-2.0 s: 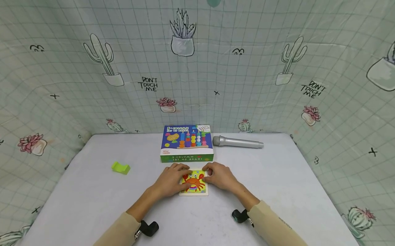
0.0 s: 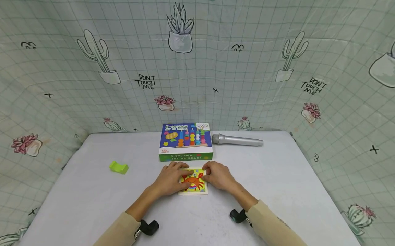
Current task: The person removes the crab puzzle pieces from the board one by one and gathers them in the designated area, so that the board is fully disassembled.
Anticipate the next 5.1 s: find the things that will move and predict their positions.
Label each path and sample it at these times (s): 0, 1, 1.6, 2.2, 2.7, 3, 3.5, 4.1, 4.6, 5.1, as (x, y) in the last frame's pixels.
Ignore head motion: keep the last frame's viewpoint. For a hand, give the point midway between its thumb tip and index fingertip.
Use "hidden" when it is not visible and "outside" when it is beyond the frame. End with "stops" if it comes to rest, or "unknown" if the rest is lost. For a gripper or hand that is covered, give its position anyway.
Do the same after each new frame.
puzzle piece with crab's right claw: (201, 174) (201, 174) (200, 174) (200, 173) (200, 174) (204, 173) (223, 168) (241, 168) stops
right hand: (204, 173) (204, 173) (204, 172) (205, 170) (204, 170) (208, 168) (226, 163) (244, 164) stops

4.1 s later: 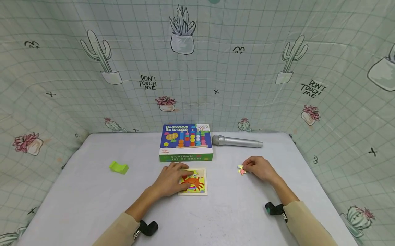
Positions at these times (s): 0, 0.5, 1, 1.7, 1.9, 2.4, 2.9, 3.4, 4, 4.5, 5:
right hand: (244, 166) (244, 166) (244, 166) (244, 166) (244, 165) (234, 163) (213, 169) (202, 173) stops

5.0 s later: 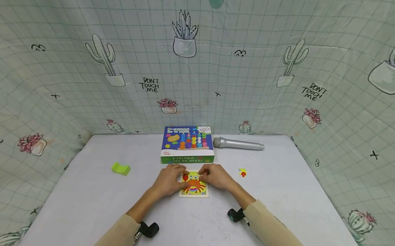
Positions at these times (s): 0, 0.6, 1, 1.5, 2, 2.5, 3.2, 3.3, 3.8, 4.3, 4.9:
puzzle piece with crab's eyes: (194, 176) (194, 176) (194, 176) (194, 176) (194, 176) (193, 175) (192, 176) (193, 176) (213, 173) (227, 172) (231, 171)
right hand: (201, 175) (200, 176) (200, 176) (200, 176) (200, 176) (200, 174) (199, 174) (200, 173) (220, 171) (234, 170) (237, 171)

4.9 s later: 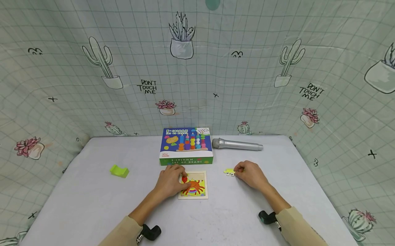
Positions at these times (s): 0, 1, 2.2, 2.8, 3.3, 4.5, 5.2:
right hand: (236, 172) (237, 172) (236, 170) (212, 173) (194, 177) (191, 175) (191, 174)

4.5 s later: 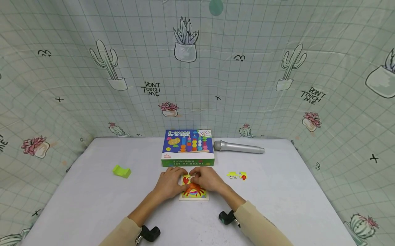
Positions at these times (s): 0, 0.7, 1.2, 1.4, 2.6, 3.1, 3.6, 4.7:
puzzle piece with crab's left claw: (186, 180) (186, 179) (186, 179) (188, 179) (220, 174) (221, 175) (222, 175) hidden
right hand: (192, 176) (192, 175) (192, 175) (194, 175) (223, 170) (225, 171) (225, 171) (218, 174)

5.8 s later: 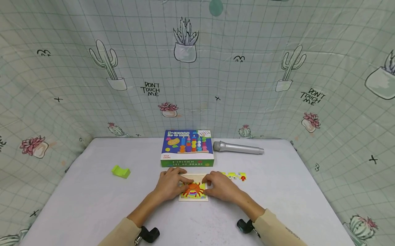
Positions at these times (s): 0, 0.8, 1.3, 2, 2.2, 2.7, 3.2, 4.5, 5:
puzzle piece with crab's side and legs: (201, 187) (202, 187) (202, 186) (201, 187) (201, 186) (200, 187) (212, 183) (244, 186) (244, 186)
right hand: (205, 187) (205, 187) (205, 187) (204, 187) (204, 186) (204, 183) (214, 180) (247, 182) (246, 181)

